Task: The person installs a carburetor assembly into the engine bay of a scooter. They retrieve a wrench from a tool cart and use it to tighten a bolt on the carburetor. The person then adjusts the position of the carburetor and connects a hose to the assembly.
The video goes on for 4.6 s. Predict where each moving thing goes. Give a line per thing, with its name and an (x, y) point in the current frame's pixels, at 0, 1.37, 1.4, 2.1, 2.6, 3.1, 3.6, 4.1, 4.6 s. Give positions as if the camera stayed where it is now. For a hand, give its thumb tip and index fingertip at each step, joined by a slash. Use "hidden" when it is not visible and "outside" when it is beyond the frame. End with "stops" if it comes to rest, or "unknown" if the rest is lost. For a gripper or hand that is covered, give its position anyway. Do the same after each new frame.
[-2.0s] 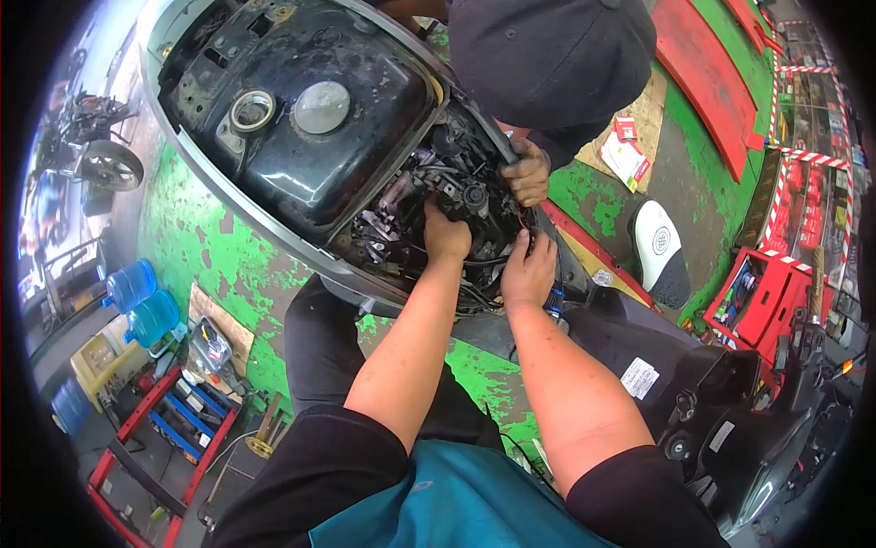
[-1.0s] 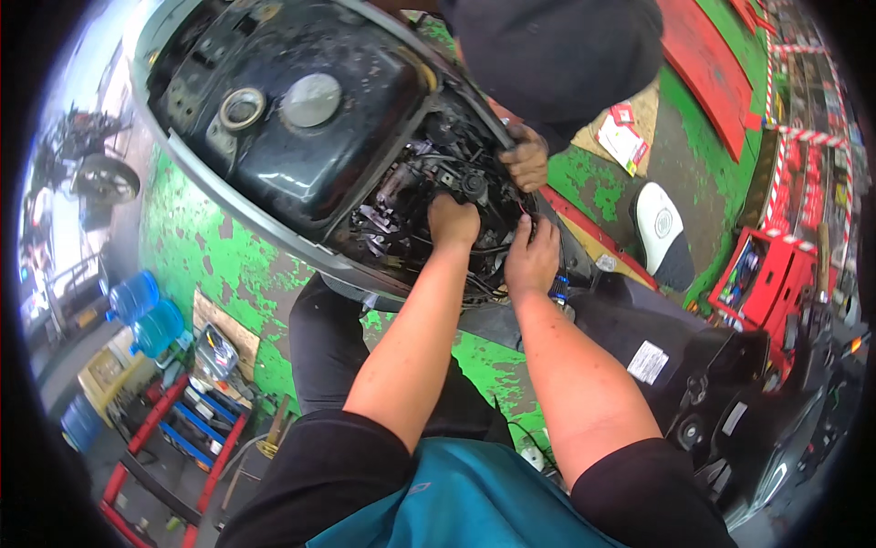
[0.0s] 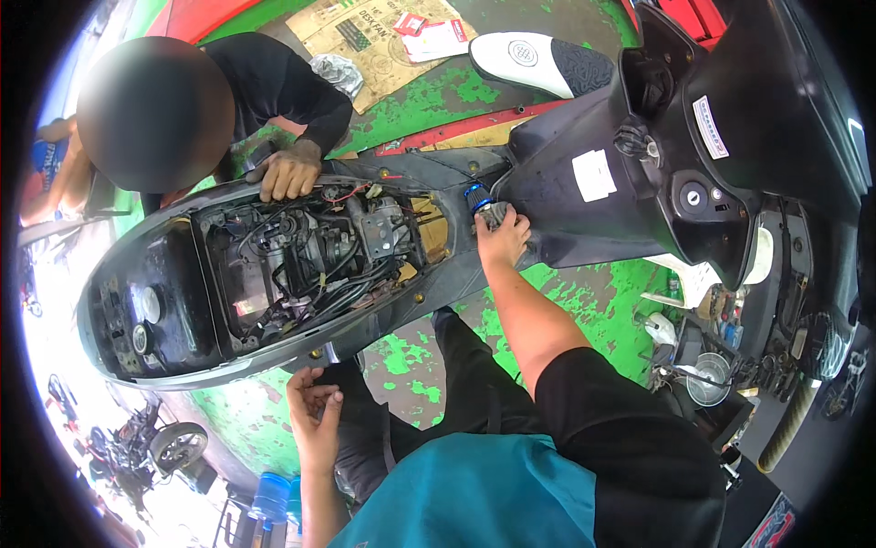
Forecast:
carburetor with blue cone air filter: (489, 208) (336, 318) (332, 320) (353, 317) (375, 297) (336, 270) (282, 333) (246, 373) (253, 376)
left hand: (337, 397)/(309, 369) (328, 357)/(287, 316) (322, 355)/(289, 321) (340, 353)/(309, 335) (351, 344)/(330, 323) (328, 331)/(292, 318) (305, 389)/(248, 348) (262, 413)/(232, 386) (271, 419)/(236, 388)
right hand: (479, 219)/(510, 210) (385, 367)/(358, 357) (382, 369)/(353, 357) (370, 369)/(372, 268) (383, 319)/(394, 246) (330, 294)/(364, 223) (274, 364)/(268, 269) (245, 247)/(237, 232) (285, 246)/(278, 236)

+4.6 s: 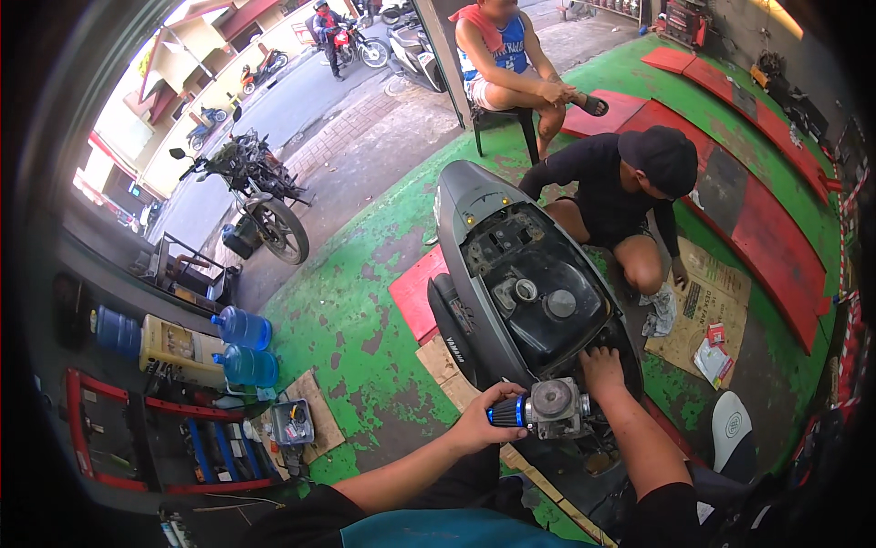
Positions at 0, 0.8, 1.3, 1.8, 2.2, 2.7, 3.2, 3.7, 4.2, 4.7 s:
carburetor with blue cone air filter: (545, 408) (600, 370) (599, 359) (609, 363) (616, 362) (608, 369) stops
left hand: (525, 434)/(525, 394) (581, 393)/(569, 360) (584, 380)/(570, 350) (594, 381)/(584, 348) (602, 376)/(595, 352) (595, 376)/(590, 358) (595, 386)/(590, 356) stops
right hand: (585, 372)/(586, 362) (633, 405)/(635, 402) (630, 409)/(631, 402) (636, 408)/(638, 407) (651, 408)/(651, 407) (638, 397)/(635, 395) (641, 391)/(639, 393) (637, 388)/(639, 397) stops

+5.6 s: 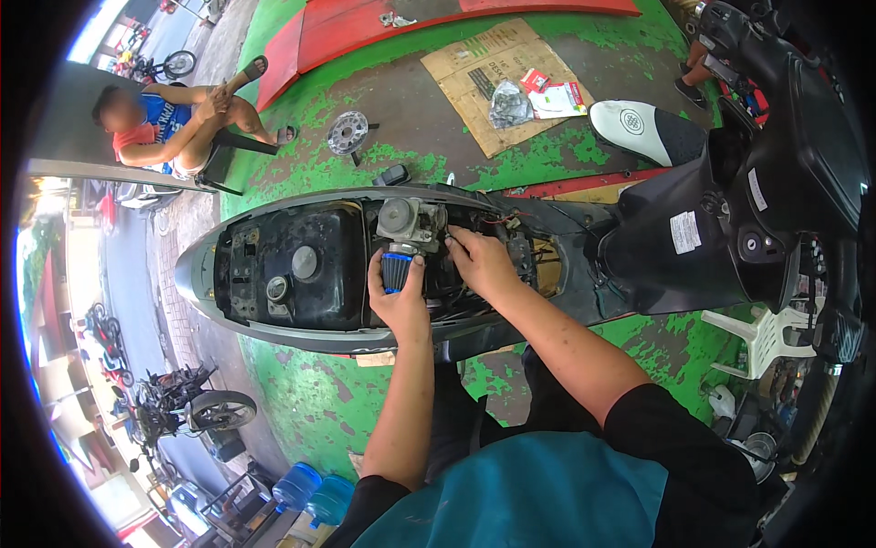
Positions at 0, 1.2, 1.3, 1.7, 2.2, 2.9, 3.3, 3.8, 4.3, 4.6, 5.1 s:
carburetor with blue cone air filter: (408, 233) (432, 222) (445, 214) (513, 192) (561, 195) (571, 205) (554, 219) (546, 222) (551, 228) (538, 225) (530, 227)
black throttle cable: hidden hidden hidden (460, 275) (460, 275) (448, 273) (442, 272) (448, 273) (439, 285) (499, 265) hidden
left hand: (416, 258)/(386, 249) (441, 255)/(409, 231) (449, 248)/(420, 219) (497, 223)/(496, 180) (541, 219)/(536, 160) (566, 257)/(557, 235) (565, 261)/(555, 251) (560, 266)/(552, 258) (545, 275)/(541, 263) (534, 275)/(532, 260) (522, 274)/(520, 271)
right hand: (448, 242)/(447, 232) (473, 201)/(476, 196) (493, 178)/(476, 195) (538, 186)/(570, 144) (571, 224)/(563, 177) (568, 205)/(573, 181) (553, 228)/(548, 195) (550, 236)/(546, 197) (561, 251)/(554, 208) (551, 247)/(540, 205) (547, 247)/(531, 204)

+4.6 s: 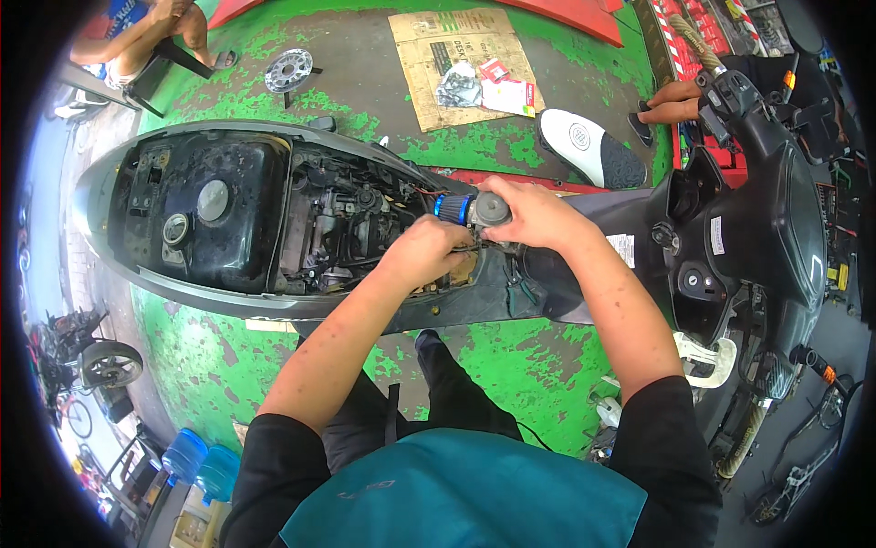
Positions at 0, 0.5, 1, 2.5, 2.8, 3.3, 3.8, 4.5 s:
carburetor with blue cone air filter: (479, 211) (470, 211) (458, 210) (450, 221) (445, 224) (437, 218) (416, 216) (409, 214)
black throttle cable: (465, 248) hidden hidden hidden hidden (391, 241) (406, 243) (421, 249)
left hand: (462, 262)/(463, 246) (448, 258)/(445, 255) (442, 254)/(441, 247) (439, 257)/(437, 251) (431, 265)/(431, 253) (418, 239)/(410, 243) (403, 233)/(404, 241) (419, 247)/(419, 249)
right hand: (489, 237)/(485, 190) (485, 236)/(477, 187) (472, 231)/(456, 192) (462, 252)/(436, 211) (458, 252)/(439, 214) (445, 240)/(434, 204) (427, 239)/(424, 196) (419, 236)/(418, 190)

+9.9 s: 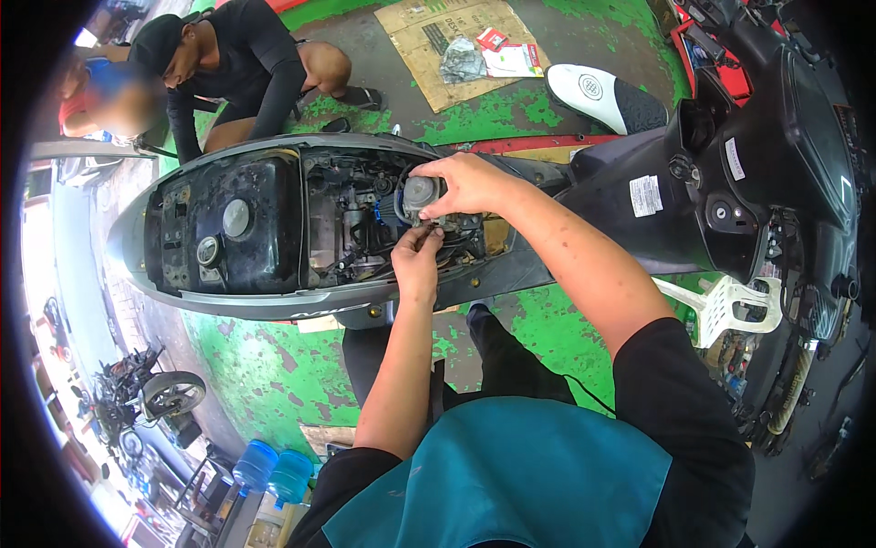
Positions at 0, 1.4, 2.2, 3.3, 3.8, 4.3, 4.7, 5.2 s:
black throttle cable: (430, 229) (425, 224) (421, 246) (421, 246) (421, 246) hidden hidden hidden
left hand: (436, 229)/(437, 227) (434, 220)/(434, 227) (422, 194)/(393, 162) (410, 208)/(405, 172) (430, 204)/(424, 169) (427, 174)/(394, 151) (386, 262)/(365, 244) (390, 408)/(376, 395)
right hand: (428, 218)/(415, 178) (434, 213)/(418, 175) (424, 211)/(408, 176) (537, 309)/(550, 328) (528, 318)/(531, 329) (568, 338)/(566, 346) (574, 336)/(572, 336) (584, 395)/(585, 382)

